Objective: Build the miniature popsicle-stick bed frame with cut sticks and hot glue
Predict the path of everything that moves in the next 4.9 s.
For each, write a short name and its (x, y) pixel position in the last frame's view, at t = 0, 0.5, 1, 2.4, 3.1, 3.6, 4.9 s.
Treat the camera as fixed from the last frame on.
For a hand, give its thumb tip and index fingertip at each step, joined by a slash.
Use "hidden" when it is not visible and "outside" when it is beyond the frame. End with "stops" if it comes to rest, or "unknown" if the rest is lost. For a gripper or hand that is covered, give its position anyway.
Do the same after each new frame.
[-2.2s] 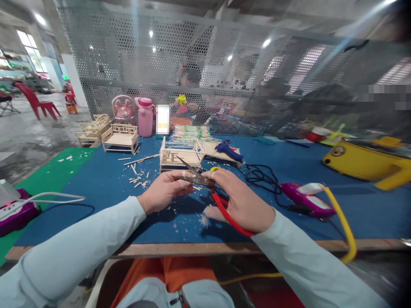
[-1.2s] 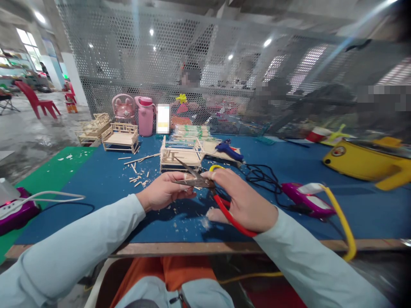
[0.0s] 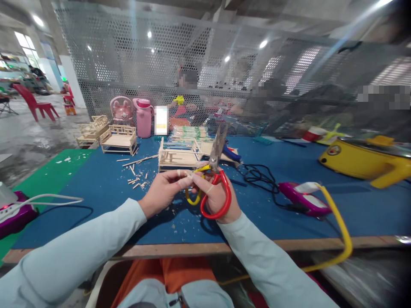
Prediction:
scissors with red and yellow handles: (213, 173) (237, 176) hidden (246, 187) stops
short wooden stick: (191, 175) (182, 173) (185, 170) (184, 159) (185, 159) (187, 163) (184, 160)
left hand: (194, 179)/(196, 178) (189, 173)/(184, 178) (190, 170)/(186, 181) (172, 160)/(181, 142) (184, 162)/(192, 145) (184, 156)/(192, 151) (172, 149)/(180, 130)
right hand: (191, 175)/(198, 166) (228, 185)/(234, 176) (220, 174)/(212, 172) (185, 160)/(184, 163) (186, 161)/(187, 166) (188, 163)/(194, 166) (185, 160)/(183, 164)

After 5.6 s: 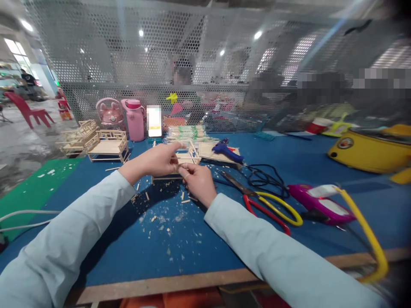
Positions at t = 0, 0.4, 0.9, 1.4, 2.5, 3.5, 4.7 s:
blue hot glue gun: (227, 151) (227, 151) (227, 151) (227, 151) (227, 151) (248, 132) (209, 162)
short wooden stick: (179, 166) (179, 167) hidden hidden (177, 180) (169, 194) (176, 205)
left hand: (177, 167)/(186, 149) (175, 164)/(184, 151) (174, 162)/(185, 150) (174, 162)/(184, 150) (177, 182)/(178, 183) (163, 196)/(174, 195) (174, 207)/(176, 213)
right hand: (180, 169)/(177, 174) (179, 170)/(178, 175) (225, 141)/(223, 142) (192, 165)/(193, 170) (174, 187)/(174, 193) (243, 131)/(236, 138) (210, 165)/(219, 182)

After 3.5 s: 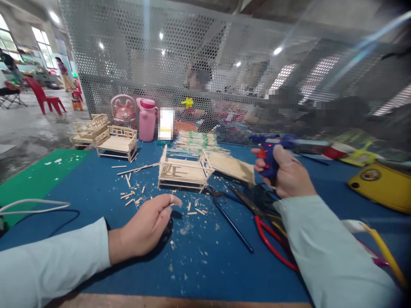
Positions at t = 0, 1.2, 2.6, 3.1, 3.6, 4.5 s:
blue hot glue gun: (271, 150) (225, 175) (220, 178) (221, 177) (222, 177) (264, 166)
short wooden stick: (178, 204) (183, 217) (184, 220) (183, 218) (183, 218) (176, 193)
left hand: (172, 206)/(182, 206) (182, 219)/(182, 225) (183, 222)/(183, 228) (182, 221)/(183, 228) (182, 221)/(183, 227) (178, 197)/(178, 195)
right hand: (266, 148)/(255, 153) (226, 180)/(232, 199) (219, 183)/(231, 202) (222, 185)/(225, 199) (221, 182)/(224, 195) (253, 171)/(247, 183)

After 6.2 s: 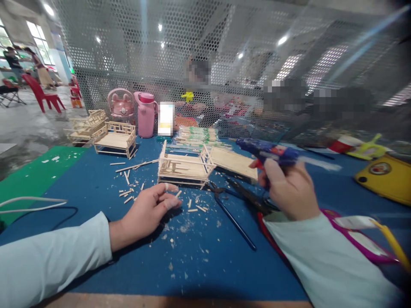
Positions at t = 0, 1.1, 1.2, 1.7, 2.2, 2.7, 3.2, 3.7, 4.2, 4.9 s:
short wooden stick: (178, 195) (199, 174) (195, 172) (189, 170) stops
left hand: (178, 198)/(178, 193) (172, 180)/(171, 175) (159, 171)/(157, 161) (161, 179)/(160, 164) (162, 180)/(161, 165) (162, 180)/(162, 165) (161, 181)/(161, 164) (151, 170)/(144, 151) (132, 162)/(131, 160) (121, 191)/(122, 189)

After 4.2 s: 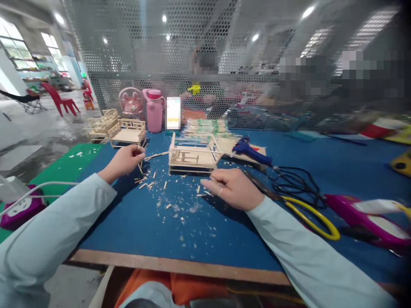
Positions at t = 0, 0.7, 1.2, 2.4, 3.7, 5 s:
short wooden stick: hidden hidden (146, 171) (192, 177) (186, 172) (199, 159)
left hand: (145, 154)/(144, 153) (137, 179)/(138, 178) (143, 176)/(150, 176) (192, 181)/(195, 175) (190, 178)/(189, 172) (197, 156)/(209, 140)
right hand: (203, 180)/(222, 190) (204, 176)/(201, 168) (209, 168)/(209, 178) (206, 161)/(204, 160) (198, 161)/(197, 158) (200, 162)/(198, 158)

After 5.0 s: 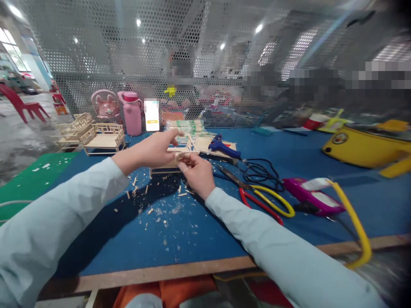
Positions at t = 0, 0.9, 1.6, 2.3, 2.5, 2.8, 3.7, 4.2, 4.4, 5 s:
scissors with red and yellow handles: (248, 188) (248, 188) (248, 188) (248, 188) (248, 188) (248, 188) (248, 188) (246, 190) (250, 194) (208, 195)
short wooden stick: (178, 159) (183, 159) (181, 160) (186, 159) (184, 157) (180, 158) (177, 180) (173, 183) (175, 184) (167, 179)
left hand: (174, 156)/(184, 140) (182, 156)/(187, 145) (181, 158)/(186, 145) (144, 170)/(147, 157) (149, 175)/(152, 164) (151, 178)/(155, 168) (178, 187)/(183, 184) (177, 188)/(177, 188) (178, 189)/(178, 189) (170, 177)/(167, 178)
right hand: (179, 162)/(177, 158) (187, 164)/(179, 156) (182, 163)/(178, 164) (188, 163)/(181, 156) (184, 162)/(178, 155) (179, 158)/(178, 159) (178, 184)/(177, 189) (245, 193)/(248, 185) (250, 203)/(246, 183) (194, 201)/(193, 194)

